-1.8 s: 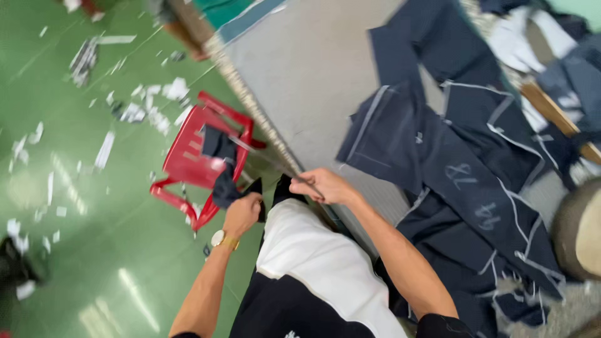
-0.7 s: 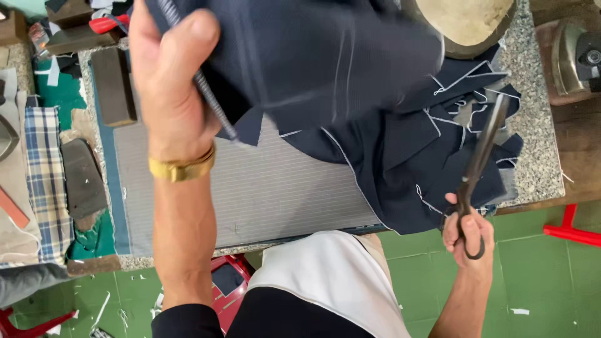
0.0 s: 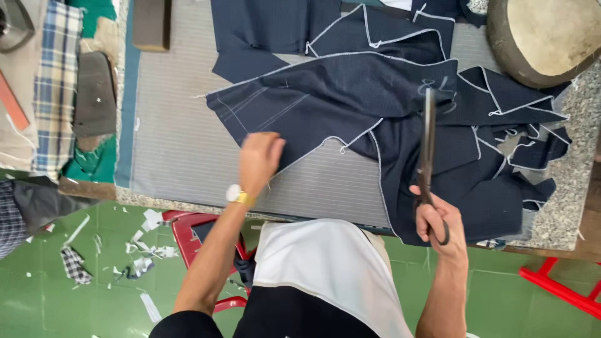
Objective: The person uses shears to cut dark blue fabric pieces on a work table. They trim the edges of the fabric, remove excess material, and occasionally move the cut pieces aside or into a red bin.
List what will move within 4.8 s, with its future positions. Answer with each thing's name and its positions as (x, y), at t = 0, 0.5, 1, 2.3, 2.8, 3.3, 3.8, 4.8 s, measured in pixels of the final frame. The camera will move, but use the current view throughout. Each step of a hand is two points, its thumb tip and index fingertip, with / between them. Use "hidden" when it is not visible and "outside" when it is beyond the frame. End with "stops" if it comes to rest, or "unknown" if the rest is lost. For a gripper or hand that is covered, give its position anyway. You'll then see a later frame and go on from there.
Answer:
large tailor's shears: (425, 167) (400, 187) (370, 198) (322, 200) (354, 191) (391, 180) (417, 178) (423, 182)
navy fabric panel with chalk numbers: (333, 96) (340, 98) (336, 99) (334, 101) (357, 91) (333, 123) (212, 136) (217, 114)
left hand: (281, 141)/(279, 137) (341, 158)/(338, 160) (335, 158)/(334, 159) (235, 177)/(233, 174) (266, 108)/(259, 112) (168, 162)/(168, 146) (44, 166)/(42, 162) (247, 157)/(251, 147)
right hand: (423, 205)/(413, 191) (408, 224)/(396, 206) (386, 231)/(379, 219) (339, 221)/(337, 216) (368, 226)/(358, 210) (405, 223)/(393, 202) (428, 215)/(412, 195) (432, 220)/(417, 204)

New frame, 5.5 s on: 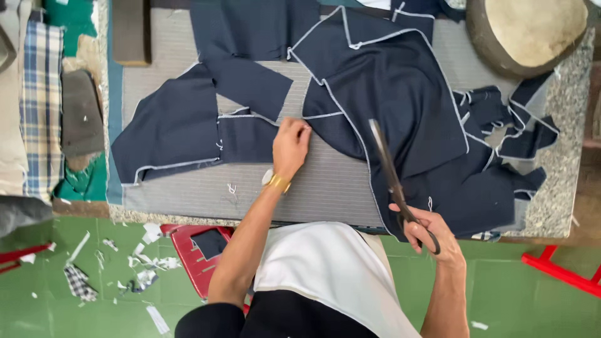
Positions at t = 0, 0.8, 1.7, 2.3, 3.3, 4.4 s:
large tailor's shears: (394, 186) (334, 186) (371, 173) (368, 173) (342, 185) (368, 180)
left hand: (307, 130)/(305, 130) (287, 138)/(289, 139) (285, 139)/(286, 133) (297, 167)/(290, 168) (271, 126)/(273, 131) (276, 164)/(254, 126)
right hand: (407, 223)/(393, 207) (353, 214)/(343, 210) (382, 206)/(374, 194) (379, 205)/(371, 194) (362, 217)/(344, 209) (377, 209)/(365, 198)

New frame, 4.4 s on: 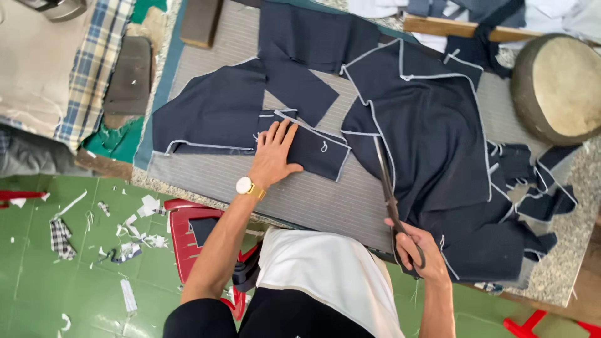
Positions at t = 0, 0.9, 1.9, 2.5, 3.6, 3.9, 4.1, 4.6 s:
large tailor's shears: (392, 204) (377, 189) (434, 209) (477, 260) (461, 232) (425, 207) (405, 196) (359, 195)
navy fabric panel with chalk numbers: (244, 122) hidden (253, 267) hidden hidden hidden hidden hidden
wide navy fabric panel with white edging: (432, 155) (432, 155) (432, 155) (432, 155) (441, 174) (426, 171) (424, 167) (428, 170)
plain navy fabric offcut: (305, 49) (305, 49) (305, 49) (330, 37) (314, 41) stops
right hand: (396, 233)/(384, 220) (390, 215)/(379, 209) (435, 244)/(423, 226) (469, 289)/(458, 267) (455, 264)/(445, 244) (425, 240)/(414, 223) (411, 228)/(397, 212) (372, 229)/(359, 224)

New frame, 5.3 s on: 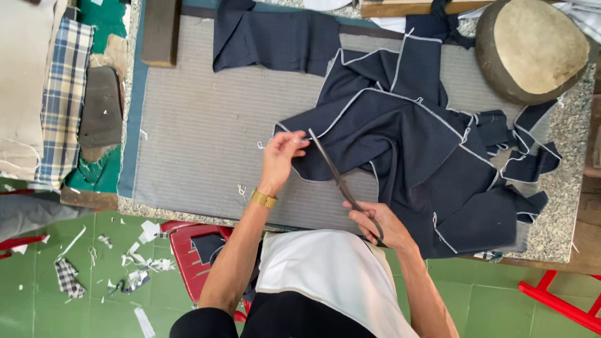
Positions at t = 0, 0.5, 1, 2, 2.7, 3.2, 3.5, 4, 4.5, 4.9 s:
large tailor's shears: (342, 185) (328, 186) (325, 193) (313, 198) (367, 208) (436, 218) (470, 224) (461, 216) (472, 217) (475, 216)
wide navy fabric panel with white edging: (399, 150) (395, 153) (391, 151) (391, 149) (404, 151) (349, 164) (303, 139) (301, 141) (323, 141) (318, 143)
left hand: (295, 137)/(296, 137) (266, 149)/(265, 143) (272, 156)/(270, 153) (268, 173)/(268, 175) (301, 143)/(281, 139) (202, 98)/(200, 95) (171, 77)/(147, 57) (372, 155)/(360, 139) (416, 100)/(428, 84) (398, 159)/(386, 140)
right hand: (353, 214)/(345, 206) (344, 213)/(337, 208) (339, 220)/(336, 214) (322, 219)/(324, 216) (382, 244)/(376, 229) (439, 256)/(430, 235) (473, 255)/(455, 233) (466, 251)/(450, 241) (474, 253)/(458, 238) (474, 251)/(459, 236)

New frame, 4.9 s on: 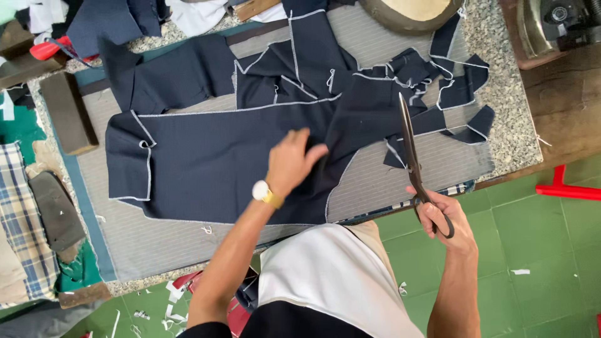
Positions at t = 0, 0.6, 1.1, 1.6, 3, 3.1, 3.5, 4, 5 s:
large tailor's shears: (415, 169) (423, 171) (383, 160) (347, 183) (301, 190) (307, 188) (339, 174) (339, 171) (310, 185)
wide navy fabric panel with white edging: (244, 164) (231, 158) (170, 169) (172, 167) (166, 171) (165, 172) (178, 163) (147, 179) (183, 158)
left hand: (324, 146)/(308, 132) (207, 168)/(210, 162) (227, 135)/(223, 129) (231, 127)/(234, 125) (244, 155)/(247, 153) (248, 159)/(250, 156) (253, 176)/(238, 170) (191, 125)/(179, 106) (229, 204)/(232, 202)
right hand: (425, 203)/(410, 193) (432, 205)/(416, 199) (400, 193)/(388, 181) (366, 214)/(352, 204) (324, 216)/(315, 212) (329, 214)/(320, 208) (356, 201)/(345, 194) (353, 201)/(344, 189) (334, 211)/(323, 203)

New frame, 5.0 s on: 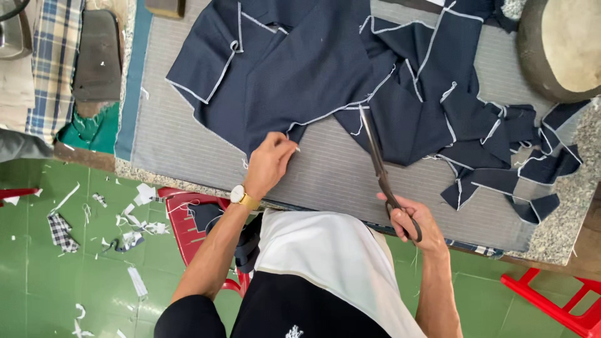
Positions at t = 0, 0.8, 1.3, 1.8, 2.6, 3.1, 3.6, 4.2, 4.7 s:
large tailor's shears: (381, 174) (346, 182) (376, 179) (399, 184) (276, 210) (278, 200) (426, 189) (490, 206) (453, 177)
wide navy fabric panel with white edging: (277, 80) (279, 74) (293, 67) (271, 83) (54, 278) (230, 252) (241, 250) (256, 248) (256, 248)
long navy fabric panel with white edging: (413, 94) (413, 94) (413, 94) (413, 94) (413, 94) (413, 94) (410, 97) (424, 91) (379, 88)
left hand: (293, 149)/(295, 149) (302, 129)/(304, 129) (331, 124)/(323, 107) (297, 106)/(304, 101) outside (258, 233)/(258, 230) (372, 101)/(365, 104) (282, 39)/(278, 41) (306, 117)/(297, 104)
right hand: (394, 210)/(382, 196) (362, 215)/(352, 205) (385, 216)/(377, 203) (409, 218)/(396, 204) (298, 224)/(314, 225) (302, 216)/(306, 217) (426, 224)/(416, 214) (482, 235)/(468, 221) (453, 209)/(440, 196)

